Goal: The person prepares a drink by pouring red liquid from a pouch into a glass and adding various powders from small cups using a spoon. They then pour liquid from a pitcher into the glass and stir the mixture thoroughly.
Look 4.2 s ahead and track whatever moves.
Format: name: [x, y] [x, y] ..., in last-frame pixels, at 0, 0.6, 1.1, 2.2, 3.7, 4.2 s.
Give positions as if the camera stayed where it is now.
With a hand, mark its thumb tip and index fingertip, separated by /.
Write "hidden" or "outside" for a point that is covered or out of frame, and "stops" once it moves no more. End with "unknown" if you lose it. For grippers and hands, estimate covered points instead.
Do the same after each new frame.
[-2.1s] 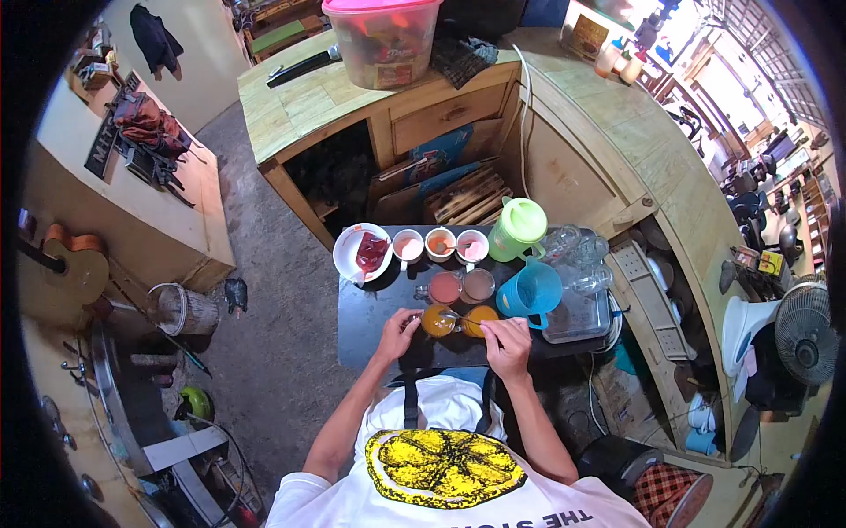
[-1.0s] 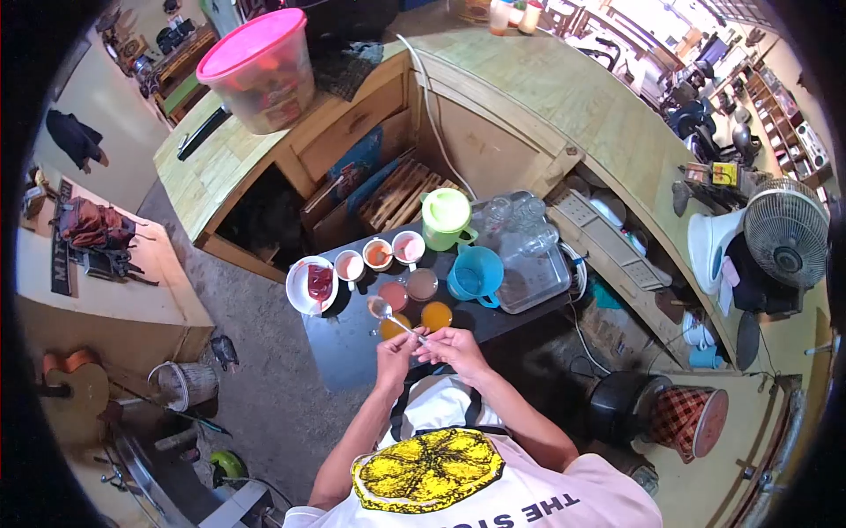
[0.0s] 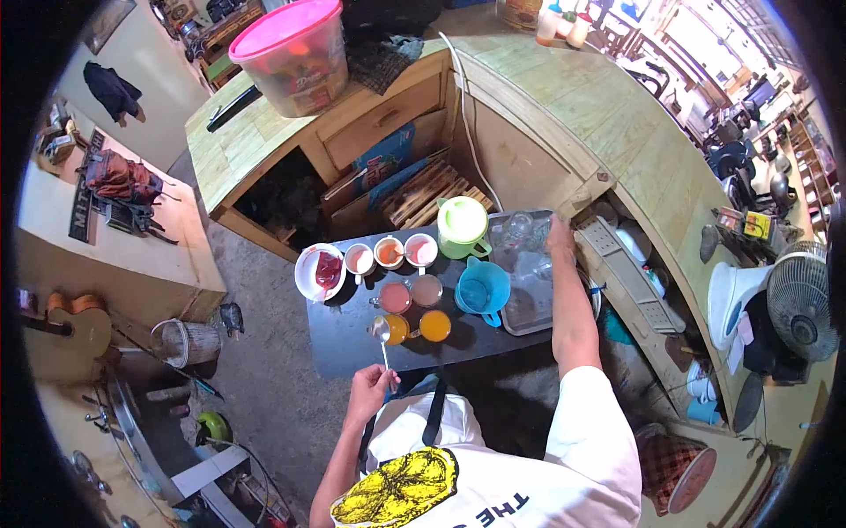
metal tablespoon: [385, 351] [386, 336] [374, 330] [325, 325] [352, 331] [377, 348]
clear glass mug: [543, 231] [613, 222] [443, 324] [350, 356] [354, 345] [354, 345]
left hand: [389, 372]/[394, 380] [385, 357]/[389, 366] [371, 348]/[375, 356] [335, 354]/[327, 343] [345, 343]/[355, 360] [319, 299]/[324, 308]
right hand: [546, 242]/[552, 216] [616, 239]/[626, 234] [433, 349]/[442, 299] [359, 379]/[361, 343] [357, 352]/[352, 345] [375, 352]/[373, 361]

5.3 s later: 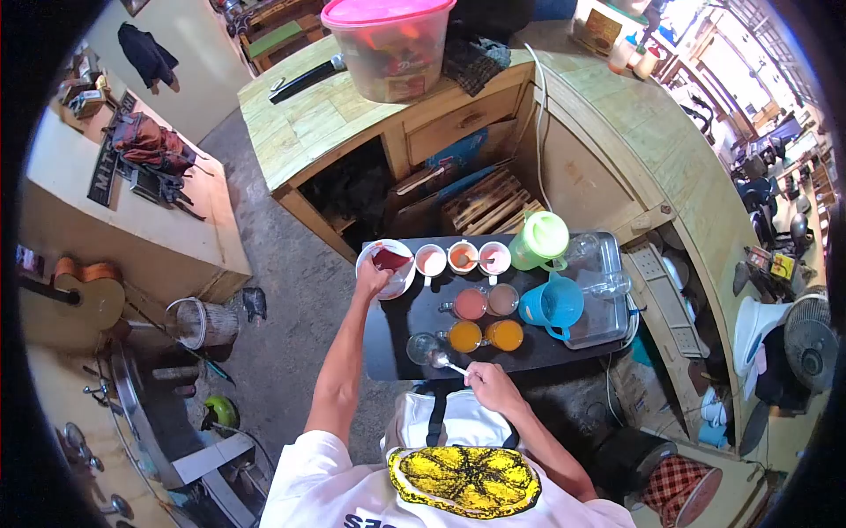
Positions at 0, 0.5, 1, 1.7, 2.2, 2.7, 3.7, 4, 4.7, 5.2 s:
metal tablespoon: [455, 367] [456, 359] [452, 350] [451, 354] [450, 353] [449, 348] [450, 345] [457, 342] [470, 352] [481, 360]
plastic pouch of red syrup: [389, 260] [365, 291] [390, 333] [392, 340] [389, 337] [391, 332] [384, 327] [378, 315] [385, 265] [398, 265]
left hand: [385, 271]/[374, 253] [384, 305]/[369, 282] [399, 343]/[385, 329] [401, 352]/[387, 336] [396, 351]/[383, 335] [401, 342]/[386, 329] [397, 344]/[383, 315] [396, 330]/[386, 308] [389, 272]/[393, 262] [391, 270]/[387, 261]
right hand: [471, 375]/[469, 381] [474, 365]/[476, 374] [470, 362]/[469, 374] [468, 366]/[470, 379] [466, 365]/[468, 378] [466, 356]/[466, 369] [468, 355]/[467, 369] [476, 354]/[474, 368] [488, 365]/[485, 379] [495, 374]/[492, 386]

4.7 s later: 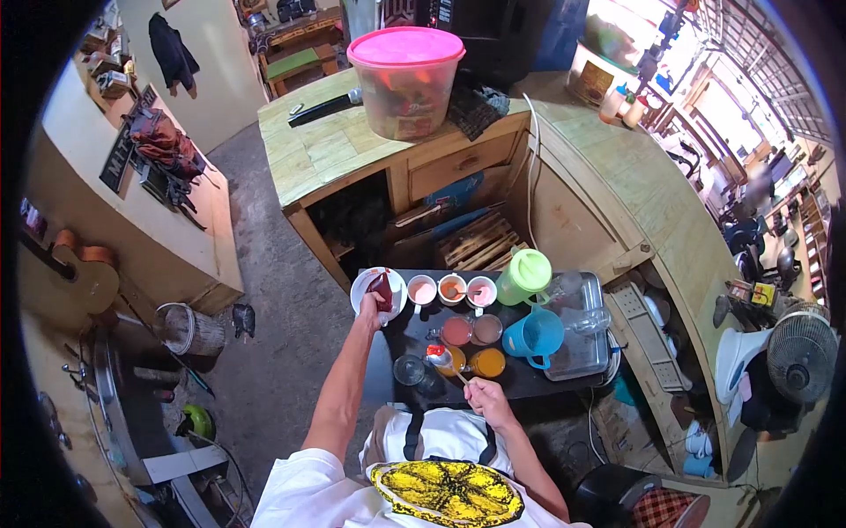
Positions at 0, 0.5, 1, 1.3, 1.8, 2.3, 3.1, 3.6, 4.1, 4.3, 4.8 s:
metal tablespoon: [455, 371] [464, 380] [449, 373] [441, 376] [442, 371] [434, 375] [421, 373] [415, 367] [413, 378] hidden hidden
left hand: [382, 297]/[386, 289] [384, 297]/[381, 289] [383, 299]/[377, 289] [389, 298]/[378, 289] [383, 367]/[389, 346] [406, 390]/[406, 353] [408, 390]/[408, 354] stops
right hand: [471, 384]/[468, 397] [478, 392]/[474, 404] [466, 384]/[464, 398] [459, 388]/[458, 401] [460, 381]/[459, 394] [448, 381]/[451, 394] [430, 373]/[434, 378] [422, 361]/[425, 360] [416, 377]/[412, 377] [422, 377]/[419, 376] [418, 374]/[417, 372]

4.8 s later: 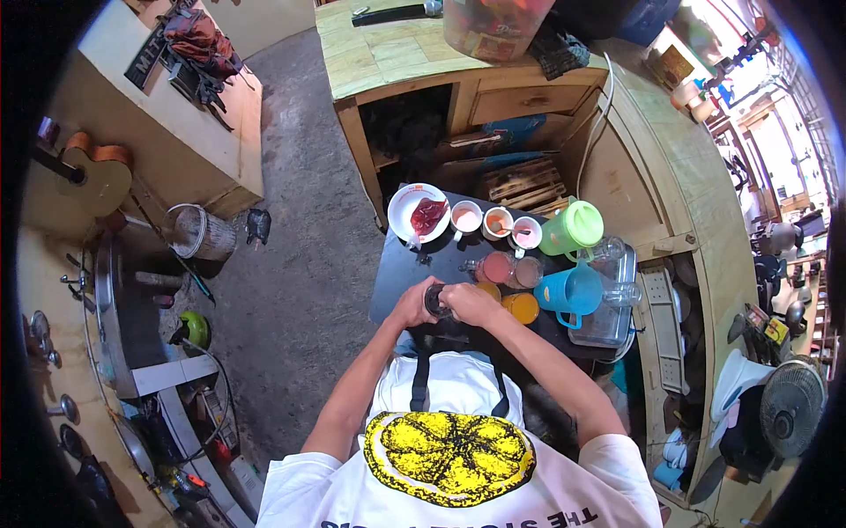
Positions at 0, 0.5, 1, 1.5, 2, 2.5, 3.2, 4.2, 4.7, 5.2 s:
right hand: [449, 306]/[448, 303] [448, 290]/[449, 290] [450, 302]/[445, 301] [444, 296]/[446, 297] [446, 300]/[444, 301] [439, 295]/[439, 295] [449, 305]/[447, 296] [443, 308]/[444, 307] [451, 288]/[449, 290] [447, 292]/[446, 292]

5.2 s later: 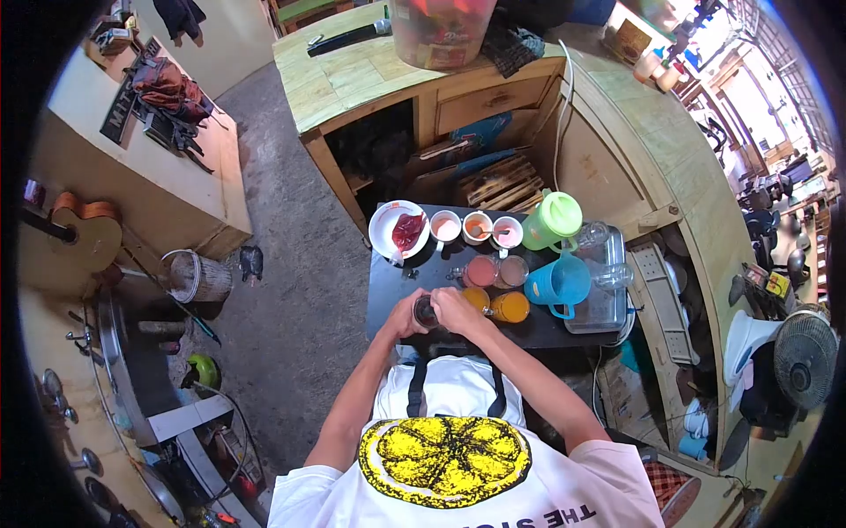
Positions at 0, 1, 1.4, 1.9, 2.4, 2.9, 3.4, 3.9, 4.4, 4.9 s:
right hand: [435, 302]/[434, 303] [441, 310]/[443, 306] [431, 308]/[437, 310] [429, 295]/[432, 304] [425, 319]/[430, 317] [439, 310]/[440, 311] [437, 301]/[437, 301] [443, 312]/[441, 311] [441, 321]/[441, 316] [438, 309]/[438, 304]

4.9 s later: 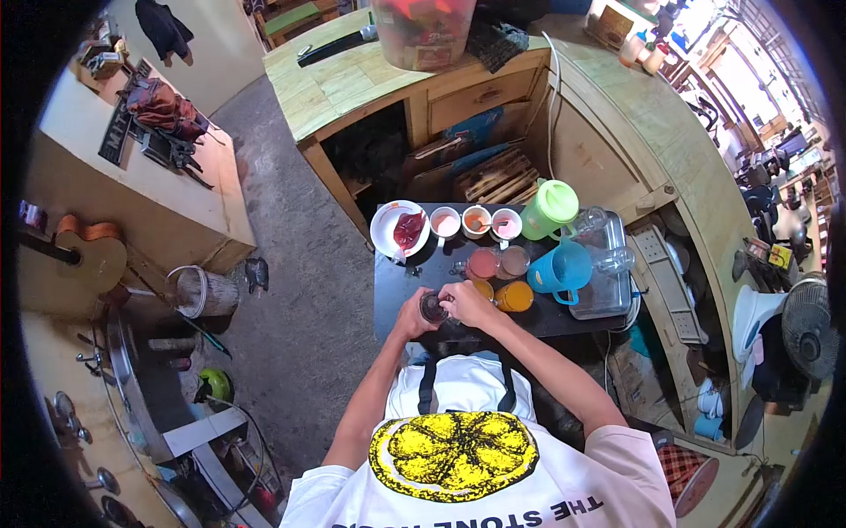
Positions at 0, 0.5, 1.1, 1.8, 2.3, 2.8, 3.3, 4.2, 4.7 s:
small powder spoon: [501, 227] [501, 227] [501, 224] [489, 216] [455, 217] [455, 219] [457, 224] [465, 221] [468, 220]
right hand: [443, 302]/[443, 298] [460, 299]/[457, 292] [494, 221]/[498, 219] [493, 219]/[492, 215] [468, 223]/[461, 216] [462, 216]/[462, 214] [471, 215]/[465, 219] [485, 216]/[479, 218] [494, 214]/[486, 216]

